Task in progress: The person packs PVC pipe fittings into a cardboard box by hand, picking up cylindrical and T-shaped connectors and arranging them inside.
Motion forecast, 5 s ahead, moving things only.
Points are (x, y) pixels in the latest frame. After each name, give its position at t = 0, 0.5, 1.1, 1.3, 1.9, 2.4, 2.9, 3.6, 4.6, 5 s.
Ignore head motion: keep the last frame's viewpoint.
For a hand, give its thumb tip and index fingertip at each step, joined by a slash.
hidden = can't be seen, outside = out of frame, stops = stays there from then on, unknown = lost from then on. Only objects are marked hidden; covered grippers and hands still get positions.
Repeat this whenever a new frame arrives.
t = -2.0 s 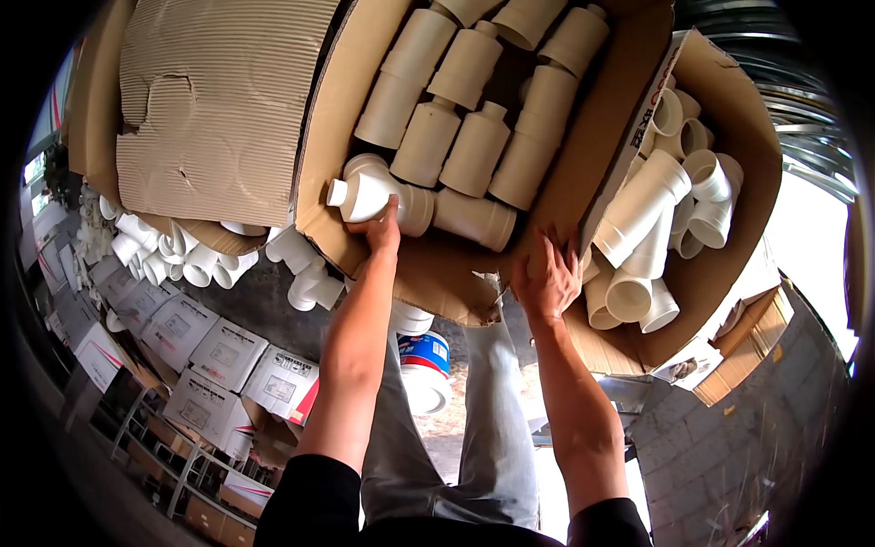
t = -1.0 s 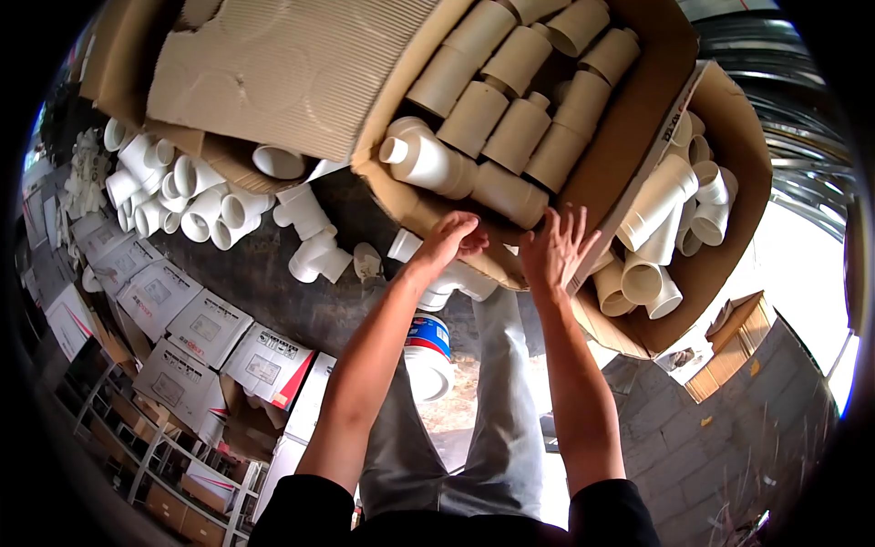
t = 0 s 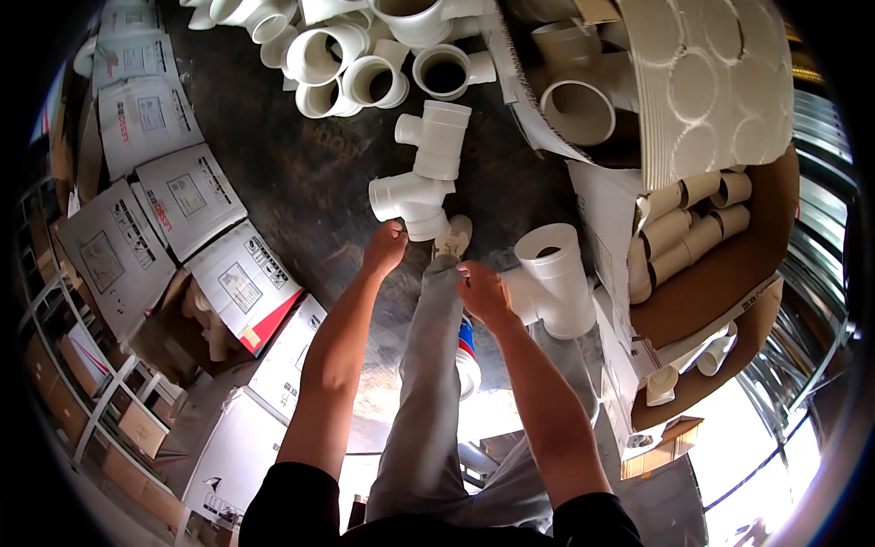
white PVC multi-branch fitting: (412, 202) (411, 202) (415, 231) (465, 260) (668, 318) (698, 304) (689, 314) (691, 299) (693, 242) (684, 235)
left hand: (407, 237)/(400, 229) (381, 204)/(355, 194) (403, 251)/(398, 254) (428, 286)/(427, 281) (670, 333)/(666, 321) (696, 347)/(691, 340) (684, 325)/(653, 283) (691, 316)/(665, 286) (696, 260)/(667, 235) (671, 257)/(649, 232)
right hand: (459, 282)/(461, 266) (435, 255)/(438, 237) (465, 300)/(468, 280) (518, 300)/(540, 277) (704, 365)/(701, 343) (712, 356)/(696, 338) (699, 356)/(689, 343) (703, 340)/(694, 331) (692, 331)/(702, 319) (691, 330)/(702, 320)

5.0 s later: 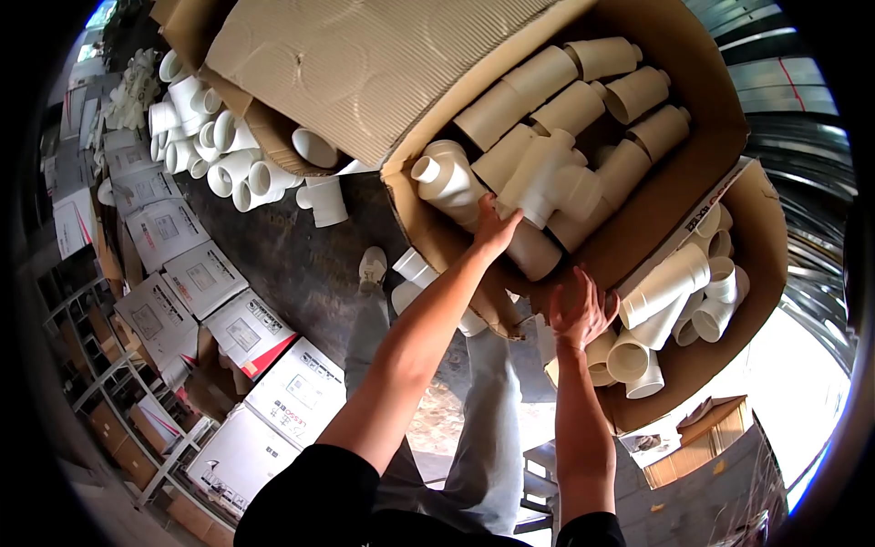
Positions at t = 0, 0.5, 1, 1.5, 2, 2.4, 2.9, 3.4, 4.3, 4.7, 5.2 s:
white PVC tee fitting: (325, 200) (325, 200) (325, 200) (325, 200) (325, 196) (309, 237) (310, 250) (336, 266) (398, 317) (514, 281) (523, 261)
left hand: (521, 210)/(492, 195) (374, 276)/(376, 291) (306, 260)/(317, 259) (324, 231)/(327, 234) (322, 223)/(328, 222) (305, 265)/(308, 266) (303, 288)/(306, 281) (315, 292)/(319, 286) (316, 288)/(343, 275) (467, 268)/(466, 247) (494, 252)/(494, 231)
right hand: (566, 287)/(581, 269) (418, 289)/(411, 277) (292, 278)/(293, 268) (308, 249)/(311, 242) (324, 252)/(330, 246) (312, 279)/(318, 271) (306, 248)/(314, 217) (350, 245)/(372, 251) (482, 303)/(474, 300) (561, 301)/(543, 299) (537, 284)/(547, 288)

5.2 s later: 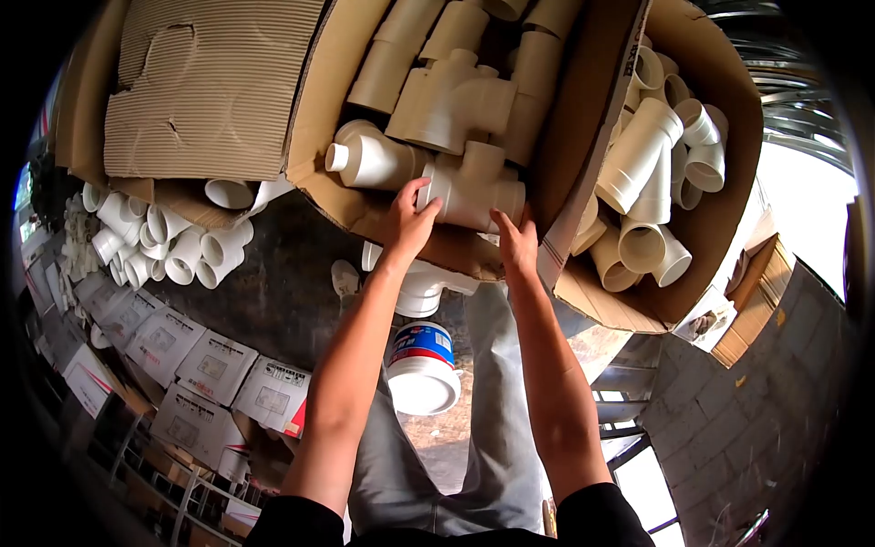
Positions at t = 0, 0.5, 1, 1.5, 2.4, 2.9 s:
large white PVC cross fitting: (418, 280) (418, 280) (409, 269) (339, 342) (411, 175) (411, 58)
left hand: (437, 200)/(427, 180) (360, 279)/(355, 273) (379, 259)/(364, 235) (278, 331)/(282, 336) (264, 202)/(284, 191) (312, 134)/(340, 119)
right hand: (496, 209)/(514, 211) (446, 320)/(446, 304) (451, 287)/(457, 283) (397, 351)/(426, 367) (544, 269)/(597, 209) (468, 148)/(476, 126)

